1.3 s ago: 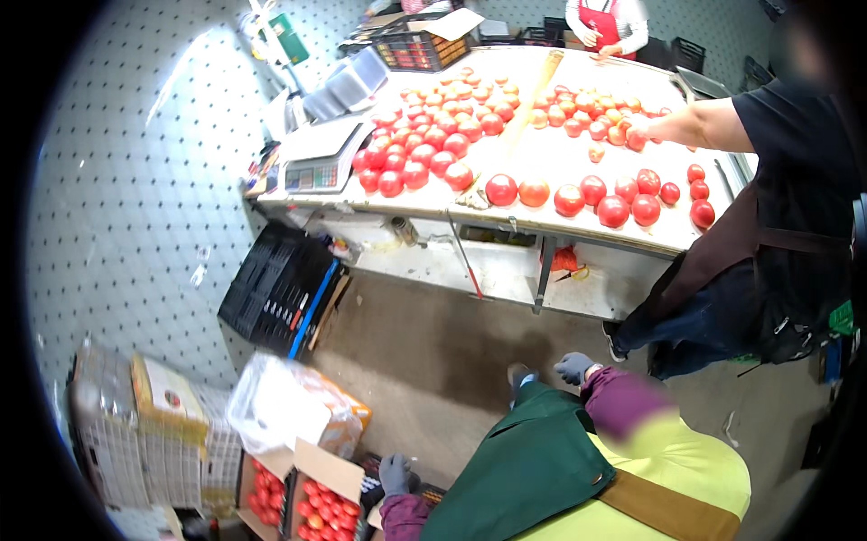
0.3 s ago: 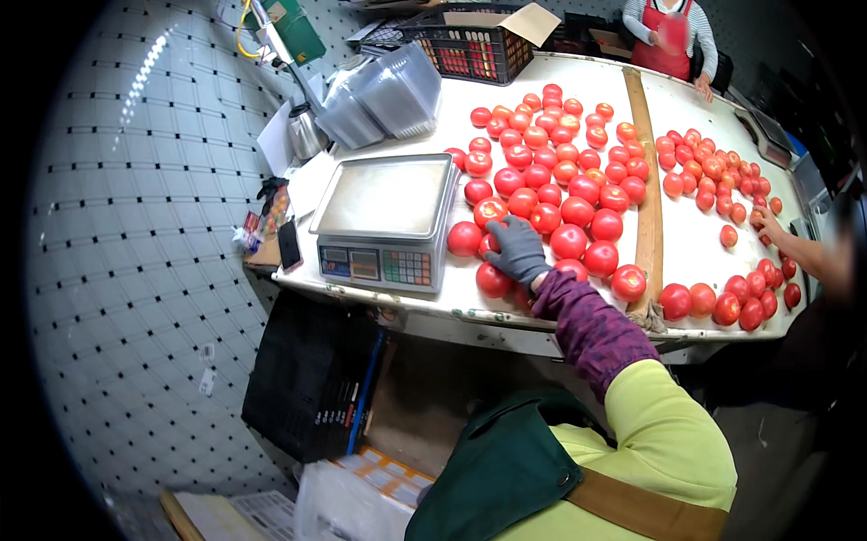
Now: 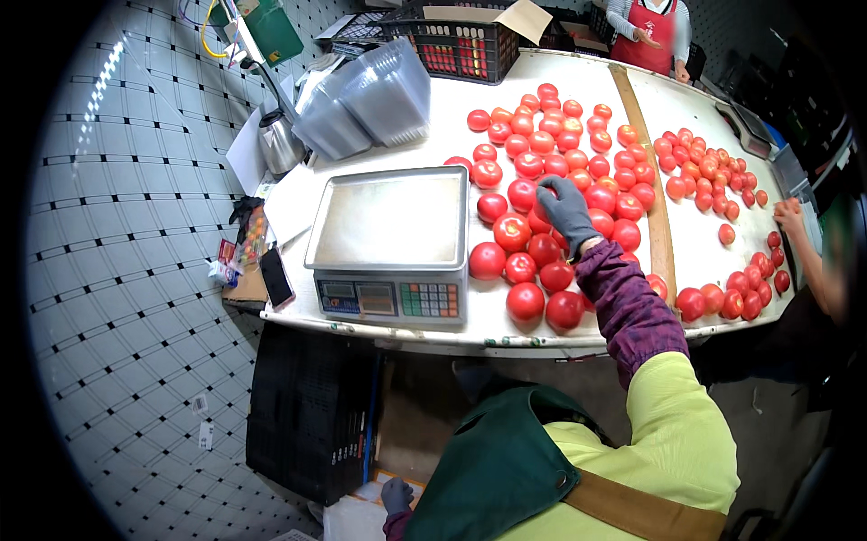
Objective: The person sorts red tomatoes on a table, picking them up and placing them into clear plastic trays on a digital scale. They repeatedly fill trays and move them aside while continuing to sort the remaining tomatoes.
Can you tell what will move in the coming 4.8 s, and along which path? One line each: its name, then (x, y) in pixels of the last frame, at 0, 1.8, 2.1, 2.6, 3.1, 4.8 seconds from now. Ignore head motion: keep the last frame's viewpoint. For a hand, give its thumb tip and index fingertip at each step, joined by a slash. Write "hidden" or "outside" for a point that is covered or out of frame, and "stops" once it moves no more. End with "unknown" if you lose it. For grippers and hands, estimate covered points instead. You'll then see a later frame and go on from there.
black folding crate: (306, 406) (306, 406) (306, 406) (306, 421) (320, 406) (304, 430)
clear plastic clamshell tray: hidden hidden (353, 90) (367, 206) (325, 217) (325, 217)
left hand: (403, 480)/(405, 484) (446, 476)/(453, 481) (411, 463)/(415, 467) (320, 439)/(321, 442) (316, 423)/(296, 409) (242, 423)/(236, 433)
right hand: (538, 189)/(541, 183) (359, 38)/(358, 40) (423, 89)/(428, 85) (448, 248)/(445, 230) (460, 419)/(473, 409) (319, 442)/(315, 432)

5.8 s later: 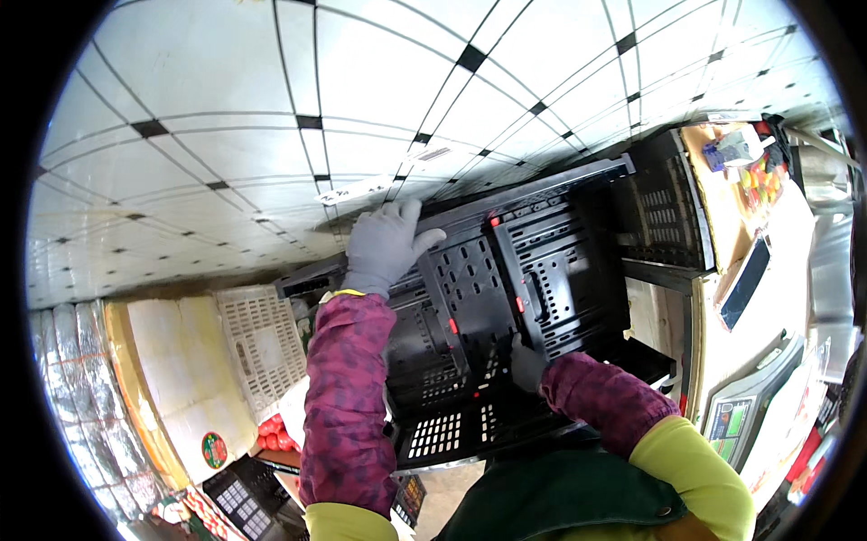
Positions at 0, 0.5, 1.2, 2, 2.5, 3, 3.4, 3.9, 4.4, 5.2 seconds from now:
black folding crate: (474, 314) (483, 312) (465, 295) (486, 323) (524, 336) (494, 333) (530, 339) (725, 530) stops
clear plastic clamshell tray: (799, 406) (799, 406) (799, 406) (799, 406) (799, 406) (799, 406) (799, 406) (799, 406) (776, 425) (776, 428)
white liner sheet: (789, 237) (789, 237) (789, 237) (789, 237) (789, 237) (789, 237) (789, 237) (789, 237) (792, 242) (818, 414)
left hand: (441, 234)/(413, 207) (486, 369)/(483, 357) (421, 353)/(414, 355) (460, 355)/(460, 323) (461, 363)/(461, 330) (383, 400)/(378, 373) (491, 367)/(485, 339) (677, 387)/(688, 370) (772, 255)/(777, 237) (786, 423)/(791, 419)
right hand: (528, 373)/(531, 366) (593, 360)/(595, 360) (619, 281)/(620, 275) (532, 350)/(510, 326) (496, 350)/(466, 331) (615, 293)/(619, 283) (528, 392)/(529, 386) (726, 497)/(745, 498) (729, 490)/(735, 491) (729, 490)/(730, 480)

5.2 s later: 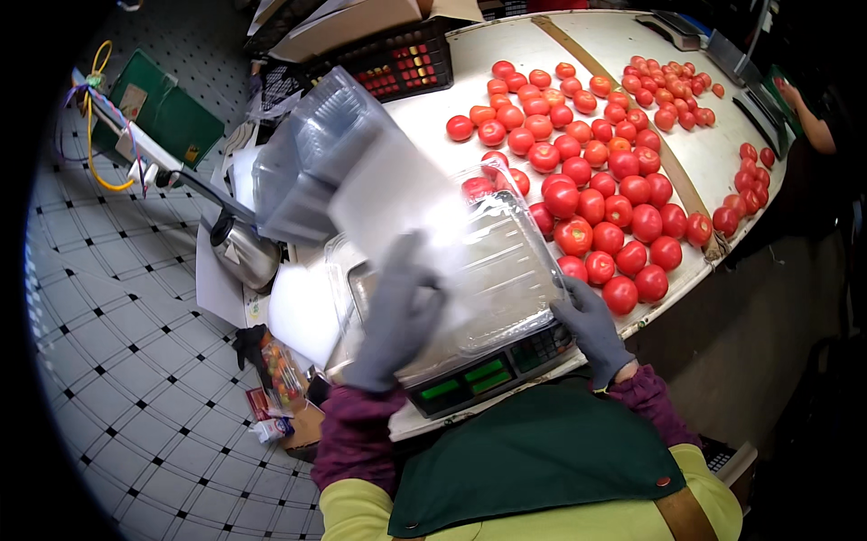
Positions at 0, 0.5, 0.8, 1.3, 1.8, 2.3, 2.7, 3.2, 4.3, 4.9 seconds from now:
white liner sheet: (400, 210) (483, 252) (481, 254) (480, 261) stops
red tomato: hidden hidden hidden (599, 210) (599, 210) (599, 210) (583, 197) (616, 237) (610, 251) (465, 320)
red tomato: hidden (646, 222) (646, 222) (646, 222) (646, 222) hidden hidden hidden (648, 204) (560, 275)
red tomato: (562, 199) (562, 199) (562, 199) (562, 199) (562, 199) (556, 204) (557, 226) (560, 200) stops
left hand: (426, 295)/(419, 287) (514, 303)/(501, 248) (513, 311)/(494, 247) (614, 301)/(612, 261) (619, 290)/(604, 269) (566, 216)/(534, 196) (560, 219)/(531, 218) (625, 225)/(607, 219) (585, 237)/(599, 233) (488, 334)/(463, 287)
right hand: (554, 302)/(554, 282) (549, 306)/(543, 284) (546, 307)/(539, 287) (590, 290)/(579, 282) (650, 185)/(647, 175) (620, 199)/(618, 189) (594, 198)/(581, 195) (619, 206)/(604, 199) (650, 215)/(628, 195) (568, 308)/(549, 249)

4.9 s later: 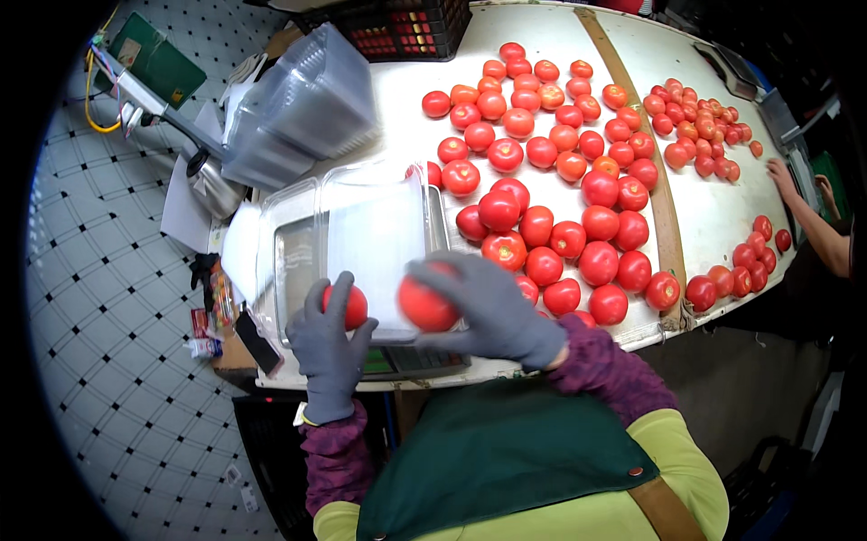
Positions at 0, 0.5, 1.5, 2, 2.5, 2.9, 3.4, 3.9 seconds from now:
red tomato: (345, 307) hidden hidden (363, 305) stops
red tomato: (428, 300) (405, 302) stops
red tomato: (499, 210) (493, 205) (404, 219) (337, 255) (346, 265) (363, 268) hidden hidden
red tomato: (465, 116) (465, 116) (465, 116) (459, 117) (397, 189) (403, 256) stops
left hand: (369, 326)/(347, 277) (404, 331)/(388, 288) (382, 229)/(380, 217) (340, 279)/(317, 243) (361, 297)/(338, 247) (379, 303)/(367, 263) (402, 292)/(384, 247) (382, 272)/(376, 252)
right hand: (433, 334)/(424, 270) (478, 223)/(480, 198) (434, 223)/(424, 185) (456, 127)/(451, 113) (400, 212)/(390, 162) (447, 218)/(451, 204) (542, 168)/(545, 148) (601, 142)/(609, 133)

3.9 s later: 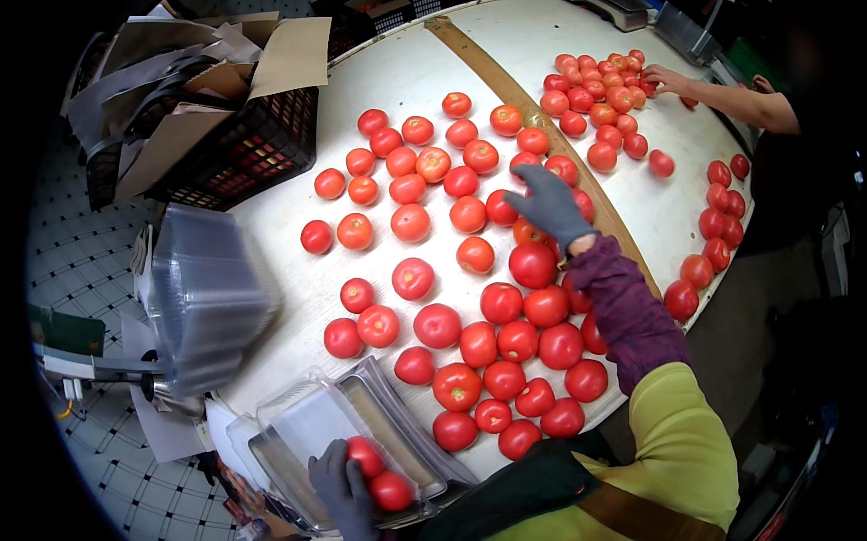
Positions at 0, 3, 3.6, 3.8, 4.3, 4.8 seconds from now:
red tomato: (461, 181) (461, 181) (434, 196) (492, 322) (469, 433) (304, 443)
red tomato: hidden (560, 172) (560, 172) (560, 172) (557, 157) (325, 424)
left hand: (356, 464)/(341, 447) (359, 438)/(307, 420) (501, 402)/(465, 365) (474, 363)/(446, 330) (470, 426)/(456, 392) (326, 457)/(297, 435)
right hand: (512, 197)/(516, 177) (415, 303)/(390, 267) (431, 217)/(421, 191) (487, 311)/(448, 278) (540, 166)/(550, 147) (362, 464)/(352, 459)

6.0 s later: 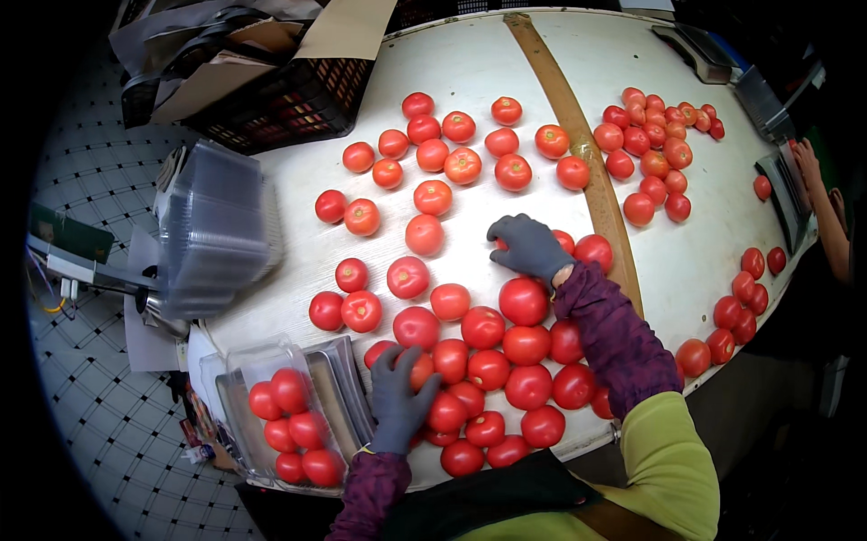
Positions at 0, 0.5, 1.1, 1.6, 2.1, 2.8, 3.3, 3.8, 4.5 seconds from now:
red tomato: (351, 275) (351, 275) (351, 275) (349, 274) (425, 332) (470, 490) (435, 485) (411, 503) (390, 513)
red tomato: hidden hidden hidden hidden (453, 406) (451, 407) (451, 407) (455, 409) (264, 337)
orange-red tomato: (424, 235) (424, 235) (429, 233) (464, 240) stops
left hand: (435, 379)/(417, 351) (447, 396)/(412, 362) (456, 412)/(417, 379) (460, 410)/(421, 377) (458, 417)/(406, 389) (492, 499)/(470, 466) (425, 493)/(422, 467) (396, 481)/(422, 471) (404, 532)/(405, 484)
right hand: (496, 252)/(495, 237) (478, 277)/(486, 257) (432, 246)/(435, 210) (367, 271)/(366, 250) (437, 298)/(417, 292) (470, 482)/(461, 470) (457, 467)/(439, 473) (442, 429)/(441, 397) (269, 384)/(245, 345)

